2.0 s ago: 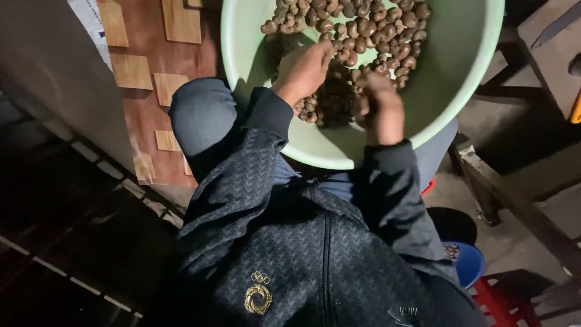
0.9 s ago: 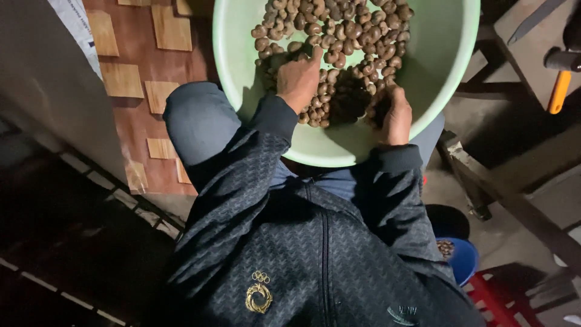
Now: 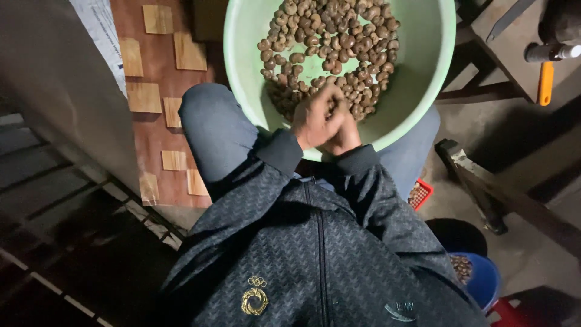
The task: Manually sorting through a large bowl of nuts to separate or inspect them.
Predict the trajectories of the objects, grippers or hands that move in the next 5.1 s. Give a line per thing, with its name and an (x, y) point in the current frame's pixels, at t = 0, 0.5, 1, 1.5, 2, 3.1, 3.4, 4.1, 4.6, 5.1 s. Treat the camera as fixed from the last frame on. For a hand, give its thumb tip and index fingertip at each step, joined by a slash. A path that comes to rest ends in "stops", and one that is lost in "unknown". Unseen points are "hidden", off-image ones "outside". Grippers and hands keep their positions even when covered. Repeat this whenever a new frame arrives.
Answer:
handful of small brown cashew nuts: (332, 109) (342, 127) (334, 122) (425, 154) (406, 208) hidden hidden hidden hidden hidden
left hand: (344, 104)/(341, 101) (346, 124)/(352, 119) (353, 121)/(350, 96) (331, 102)/(335, 93) (325, 103)/(330, 97) (293, 97)/(297, 99) (290, 98)/(305, 87) (287, 98)/(303, 83) (289, 114)/(296, 114) (306, 109)/(292, 115)
right hand: (332, 96)/(325, 105) (347, 94)/(344, 117) (324, 126)/(331, 104) (444, 135)/(430, 150) (416, 199)/(409, 195) (391, 133)/(430, 115) (396, 130)/(429, 114) (396, 131)/(427, 117) stops

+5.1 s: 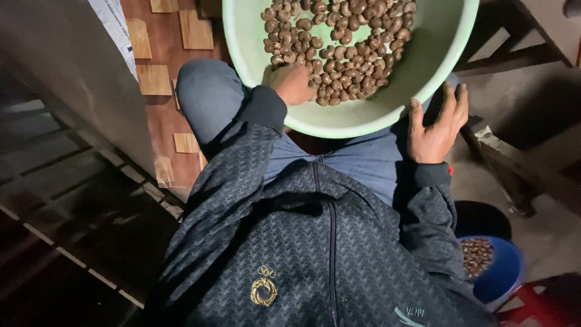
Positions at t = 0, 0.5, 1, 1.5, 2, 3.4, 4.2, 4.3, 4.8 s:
handful of large brown cashew nuts: hidden (309, 52) hidden hidden hidden hidden hidden hidden (309, 27)
left hand: (314, 82)/(299, 90) (304, 12)/(323, 42) (323, 78)/(310, 88) (332, 62)/(322, 79) (323, 94)/(316, 98) (285, 46)/(283, 47) (283, 48)/(280, 55) (295, 49)/(294, 40) (314, 9)/(316, 2)
right hand: (412, 100)/(445, 83) (415, 102)/(447, 84) (412, 98)/(446, 82) (410, 98)/(443, 81) (387, 106)/(399, 78) (331, 112)/(333, 87) (327, 111)/(333, 86) (334, 104)/(334, 81) (327, 97)/(338, 64)

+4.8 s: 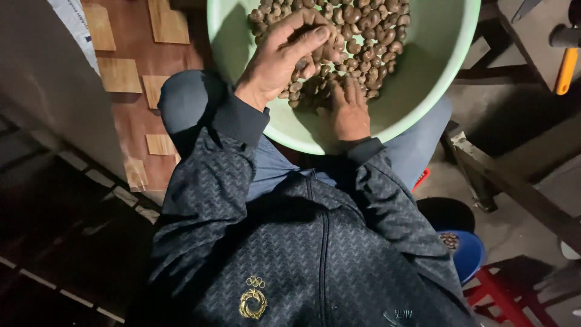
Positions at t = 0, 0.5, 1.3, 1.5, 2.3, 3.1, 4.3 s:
left hand: (323, 36)/(325, 28) (320, 23)/(330, 25) (318, 39)/(329, 27) (317, 41)/(329, 28) (315, 37)/(320, 32) (306, 30)/(310, 25) (288, 20)/(288, 10)
right hand: (322, 111)/(334, 79) (319, 110)/(333, 74) (334, 91)/(359, 55) (325, 97)/(342, 63) (358, 41)/(360, 18) (365, 21)/(377, 11) (370, 52)/(359, 53)

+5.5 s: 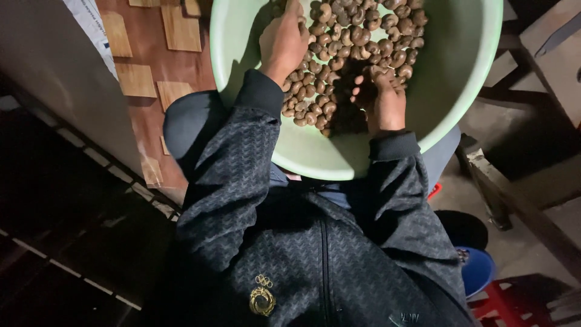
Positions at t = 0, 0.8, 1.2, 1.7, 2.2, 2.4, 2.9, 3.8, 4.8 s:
handful of large brown cashew nuts: hidden (252, 24) (274, 13) hidden hidden hidden (249, 34) (231, 13) (255, 29)
left hand: (299, 29)/(299, 12) (237, 5)/outside (291, 7)/(295, 3) (294, 27)/(295, 10) (299, 17)/(295, 7) outside/(306, 6) (245, 8)/(269, 33) outside outside/(273, 4)
right hand: (378, 74)/(368, 71) (346, 23)/outside (365, 25)/(366, 24) (390, 64)/(376, 84) (358, 78)/(353, 77) (343, 74)/(340, 71) (305, 51)/(304, 37) (295, 35)/(293, 31) (301, 37)/(307, 18)

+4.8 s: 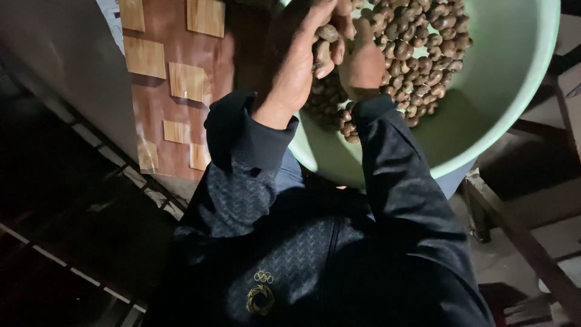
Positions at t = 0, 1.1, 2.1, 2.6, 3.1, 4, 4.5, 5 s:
handful of large brown cashew nuts: (325, 44) (336, 59) hidden hidden hidden hidden hidden hidden
handful of small brown cashew nuts: hidden hidden hidden (370, 120) (378, 135) (373, 126) (373, 121) (370, 134)
left hand: (325, 7)/(350, 19) (346, 20)/(363, 22) (365, 30)/(376, 22) (344, 40)/(346, 43) (315, 47)/(303, 34) (333, 45)/(326, 31) (399, 132)/(392, 127) (398, 157)/(402, 148)
right hand: (343, 44)/(355, 25) (366, 58)/(362, 66) (331, 70)/(341, 66) (370, 95)/(364, 109) (405, 119)/(387, 127) (395, 110)/(376, 114) (390, 109)/(368, 105) (387, 107)/(374, 105)

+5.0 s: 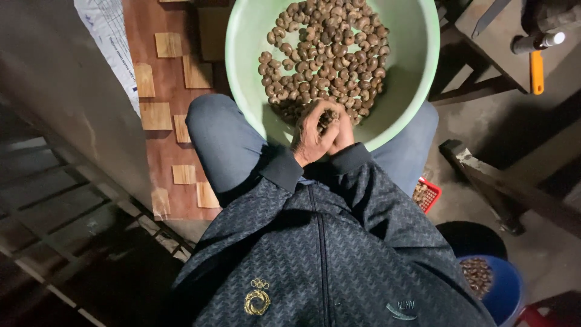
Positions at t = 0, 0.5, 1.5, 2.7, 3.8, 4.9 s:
handful of small brown cashew nuts: (326, 119) (326, 120) (417, 214) hidden hidden hidden
left hand: (339, 119)/(340, 111) (332, 118)/(337, 108) (310, 105)/(317, 104) (313, 114)/(310, 107) (317, 53)/(315, 16) (304, 73)/(300, 64)
right hand: (341, 99)/(331, 101) (338, 96)/(329, 101) (434, 202)/(426, 204) (337, 105)/(346, 74) (315, 104)/(321, 81) (311, 74)/(316, 44)

